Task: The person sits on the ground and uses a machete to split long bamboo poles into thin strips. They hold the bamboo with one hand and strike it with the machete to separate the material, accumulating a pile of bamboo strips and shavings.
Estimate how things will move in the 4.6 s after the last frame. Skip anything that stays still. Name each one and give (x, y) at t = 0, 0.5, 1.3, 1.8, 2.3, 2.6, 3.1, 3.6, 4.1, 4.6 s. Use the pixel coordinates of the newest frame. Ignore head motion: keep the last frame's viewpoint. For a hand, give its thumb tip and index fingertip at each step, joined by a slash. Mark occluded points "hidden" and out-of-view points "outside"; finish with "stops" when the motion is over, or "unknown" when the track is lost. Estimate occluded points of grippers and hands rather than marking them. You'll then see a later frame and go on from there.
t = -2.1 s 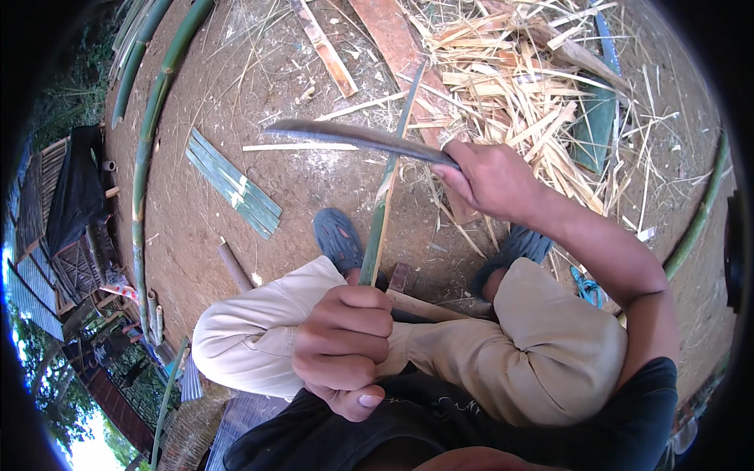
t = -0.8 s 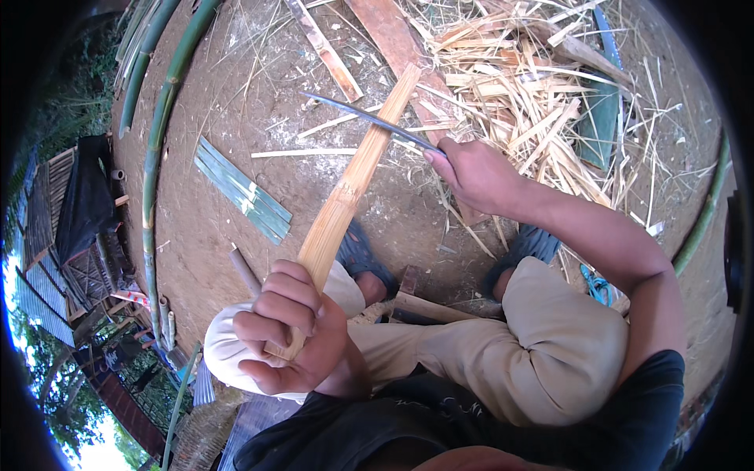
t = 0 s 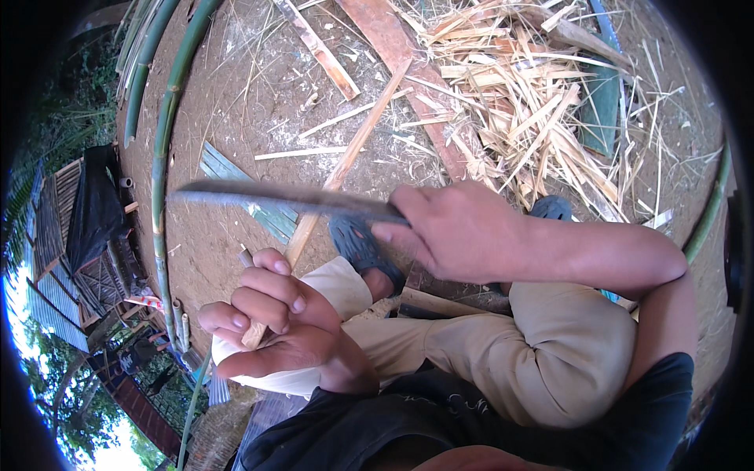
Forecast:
machete with orange handle: (342, 206) (319, 256) (434, 94) (388, 131) (436, 107) (445, 99) (451, 78) (453, 87) (306, 212) (339, 166)
flat green-backed bamboo strip: (336, 179) (330, 182) (332, 182) (328, 176) (323, 182) (319, 182) (325, 182) (321, 172) (304, 174) (301, 185)
left hand: (213, 376)/(254, 327) (217, 359)/(243, 317) (218, 341)/(259, 319) (203, 334)/(246, 322) (206, 331)/(246, 320) (198, 325)/(237, 314) (198, 327)/(237, 310) (192, 324)/(225, 299) (183, 316)/(210, 290) (193, 312)/(220, 294)
right hand: (386, 230)/(419, 217) (378, 270)/(407, 236) (444, 127)/(468, 136) (415, 156)/(436, 152) (443, 114)/(462, 123) (449, 103)/(473, 121) (467, 94)/(484, 103) (466, 104)/(482, 117) (355, 228)/(375, 209) (385, 183)/(398, 172)

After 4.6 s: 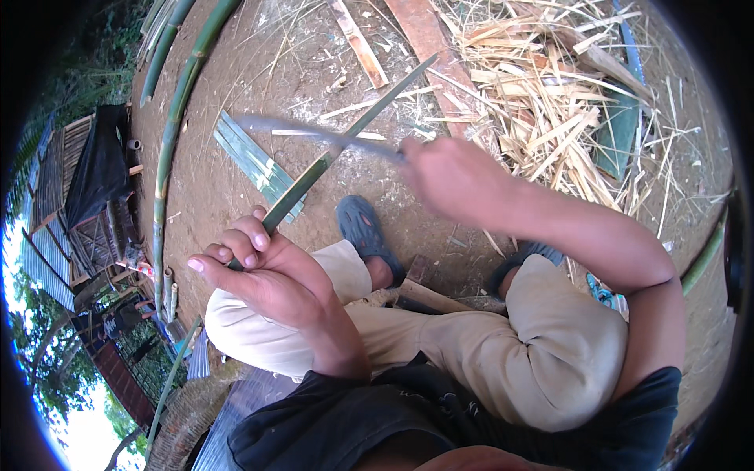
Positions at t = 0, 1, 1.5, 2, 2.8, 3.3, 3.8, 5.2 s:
machete with orange handle: (365, 146) (376, 138) (395, 136) (475, 85) (448, 92) (441, 126) (482, 137) (433, 175)
flat green-backed bamboo strip: (330, 155) (333, 152) (324, 163) (323, 165) (273, 136) (359, 45) (410, 106) (432, 179)
left hand: (195, 271)/(229, 255) (197, 272)/(238, 272) (205, 263)/(233, 256) (209, 249)/(235, 247) (115, 151)/(127, 171) (368, 124)/(381, 134) (422, 167)/(433, 171) (418, 255)/(427, 239)
right hand: (409, 169)/(422, 161) (421, 155)/(431, 154) (434, 152)/(445, 144) (504, 106)/(511, 106) (452, 142)/(457, 121) (437, 171)/(453, 187) (479, 169)/(472, 173) (485, 170)/(483, 162)

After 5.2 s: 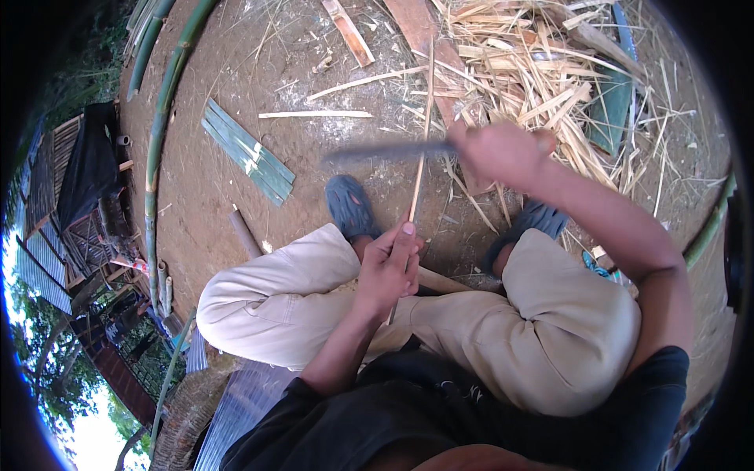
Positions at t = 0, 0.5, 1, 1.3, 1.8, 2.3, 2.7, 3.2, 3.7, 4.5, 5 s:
machete with orange handle: (424, 148) (480, 53) (433, 122) (444, 96) (464, 66) (450, 103) (465, 105) (452, 110) (497, 55) (464, 124) (439, 177)
flat green-backed bamboo strip: (423, 151) (426, 130) (422, 130) (424, 128) (422, 129) (431, 130) (439, 128) (428, 133) (439, 126) (453, 134) (454, 137)
left hand: (409, 228)/(418, 213) (398, 219)/(413, 211) (394, 224)/(408, 242) (394, 223)/(413, 238) (392, 223)/(410, 236) (408, 232)/(421, 218) (426, 232)/(436, 229) (408, 240)/(420, 238) (411, 241)/(421, 238) (429, 238)/(443, 228) (431, 249)/(440, 233)
right hand: (477, 144)/(476, 135) (510, 74)/(516, 74) (467, 136)/(472, 127) (486, 103)/(486, 100) (498, 74)/(501, 75) (492, 117)/(490, 108) (507, 123)/(507, 115) (497, 124)/(491, 120) (529, 72)/(531, 70) (499, 143)/(504, 136) (479, 191)/(486, 177)

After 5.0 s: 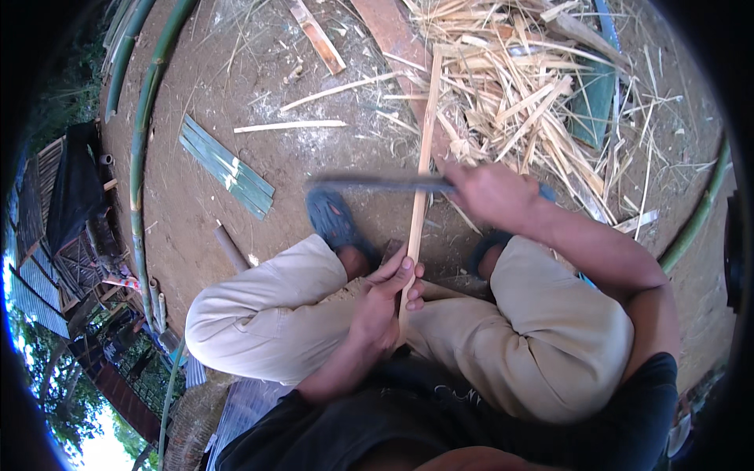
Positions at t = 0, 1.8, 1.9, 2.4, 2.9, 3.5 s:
machete with orange handle: (415, 185) (396, 193) (441, 103) (411, 130) (404, 180) (449, 78)
flat green-backed bamboo strip: (426, 144) (398, 147) (405, 145) (402, 148) (405, 149) (410, 150)
left hand: (409, 260)/(418, 242) (396, 261)/(400, 240) (397, 262)/(402, 240) (395, 261)/(406, 244) (400, 269)/(397, 246) (402, 271)/(398, 245)
right hand: (456, 196)/(463, 181) (454, 163)/(457, 152) (473, 131)/(473, 122) (464, 115)/(464, 109) (447, 181)/(451, 169) (474, 109)/(483, 107)

